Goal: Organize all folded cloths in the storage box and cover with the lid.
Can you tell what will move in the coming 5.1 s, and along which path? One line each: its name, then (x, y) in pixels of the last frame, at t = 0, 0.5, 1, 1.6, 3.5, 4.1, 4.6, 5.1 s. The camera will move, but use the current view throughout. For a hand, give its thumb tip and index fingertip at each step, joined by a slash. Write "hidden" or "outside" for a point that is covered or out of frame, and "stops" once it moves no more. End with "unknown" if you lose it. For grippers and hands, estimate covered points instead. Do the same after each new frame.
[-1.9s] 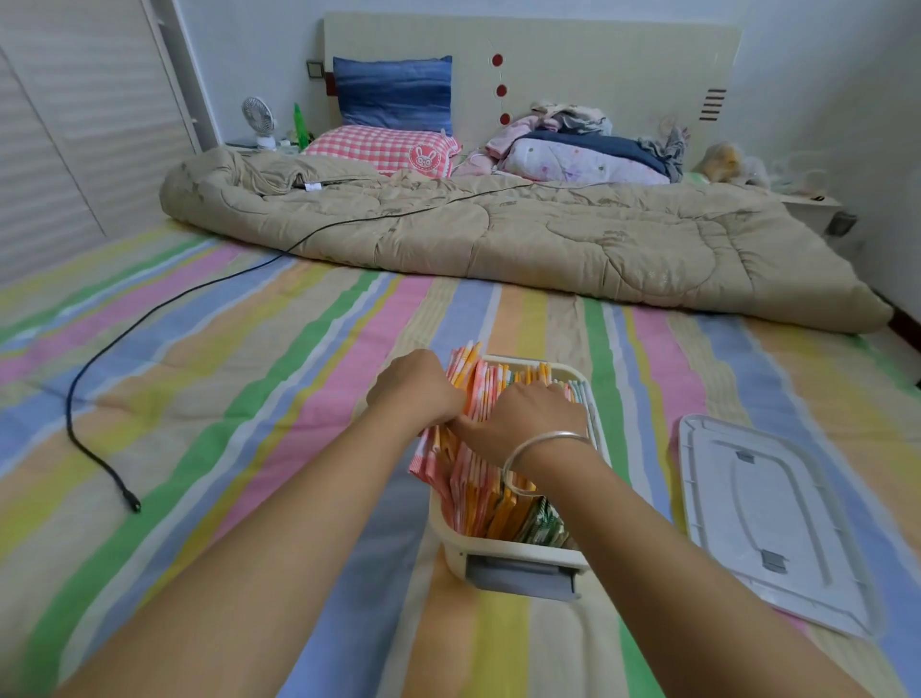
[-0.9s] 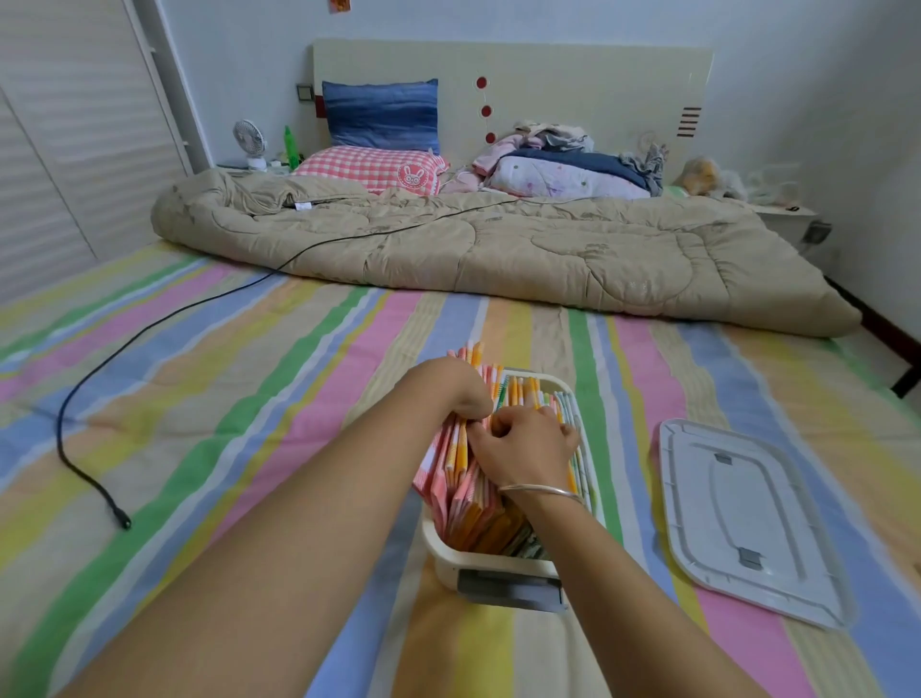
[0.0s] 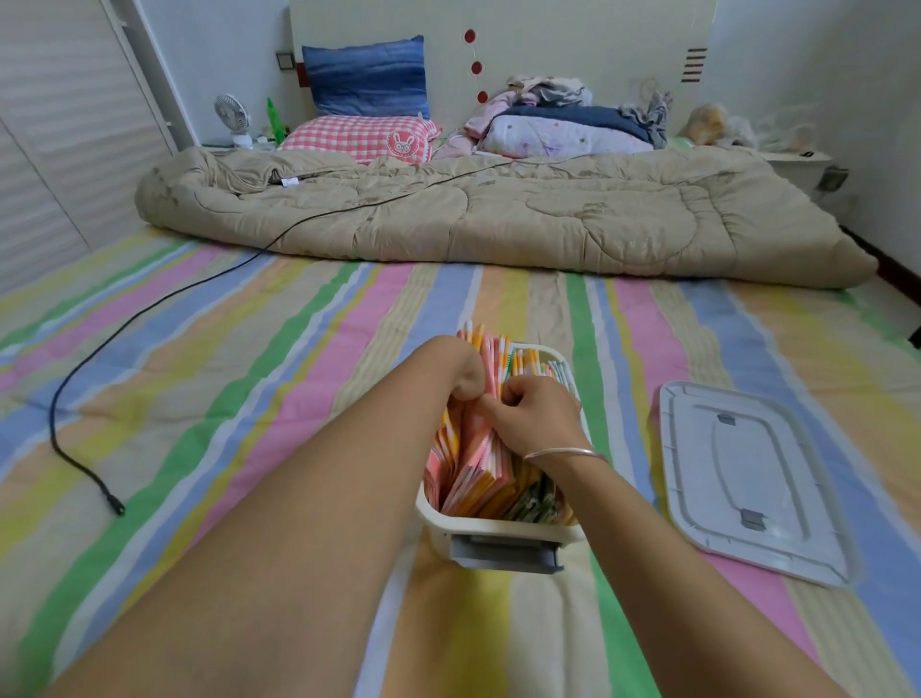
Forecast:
white plastic storage box: (504, 479) (504, 479) (504, 479) (504, 479) (504, 479) (504, 479) (492, 472) (535, 464)
stack of pink and orange folded cloths: (468, 429) (455, 427) (446, 419) (451, 443) (440, 448) (445, 441) (450, 436) (506, 423)
left hand: (458, 378)/(444, 394) (440, 389)/(426, 397) (463, 353)/(485, 372) (460, 378)/(457, 370) (466, 400)/(461, 344) unknown
right hand: (484, 390)/(513, 412) (480, 379)/(507, 405) (452, 369)/(476, 324) (452, 409)/(461, 355) unknown

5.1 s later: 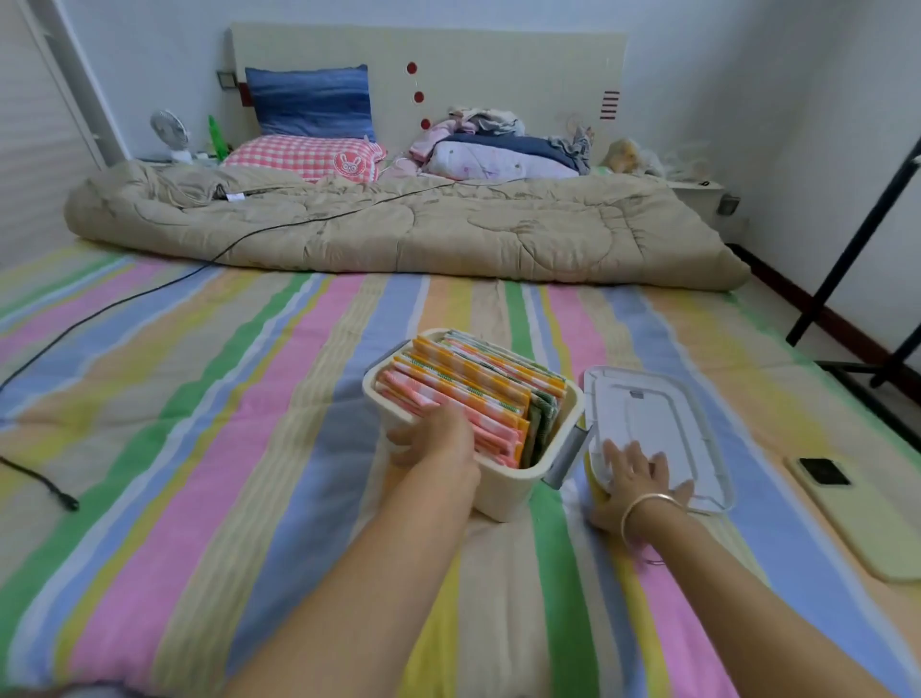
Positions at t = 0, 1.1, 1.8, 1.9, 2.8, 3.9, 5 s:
white plastic storage box: (478, 432) (464, 448) stops
white box lid with grey handle: (655, 436) (474, 370) (478, 371) (483, 370) (479, 373) (487, 412) (488, 410)
left hand: (444, 409)/(410, 420) (417, 334)/(400, 353) (432, 310)/(393, 321) (435, 311)/(399, 327) (439, 319)/(396, 324) (437, 382)/(402, 408) (400, 391)/(402, 405)
right hand: (590, 500)/(612, 444) (548, 362)/(566, 368) (557, 392)/(554, 466) (555, 391)/(555, 442) (541, 399)/(561, 430) (472, 336)/(498, 370) (459, 338)/(490, 350)

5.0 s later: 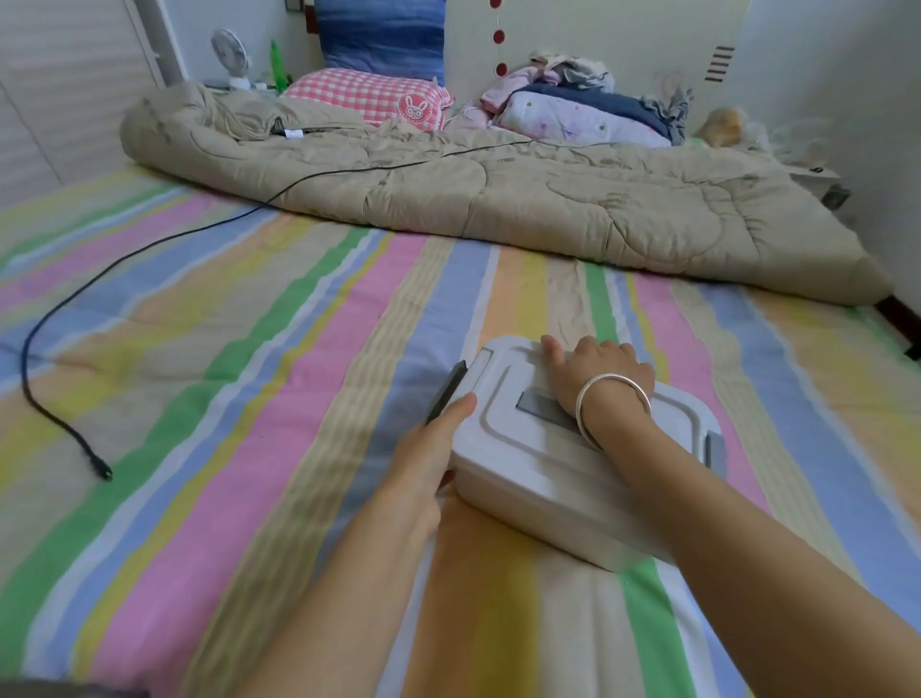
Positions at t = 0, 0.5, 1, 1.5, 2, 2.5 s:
left hand: (480, 395)/(476, 408) (477, 400)/(476, 411) (466, 398)/(469, 414) (456, 406)/(465, 409) (461, 406)/(453, 370) (462, 397)/(458, 365)
right hand: (552, 335)/(581, 352) (470, 328)/(503, 344) (476, 329)/(498, 344) (472, 333)/(491, 351) (482, 320)/(497, 343) (582, 390)/(617, 363)

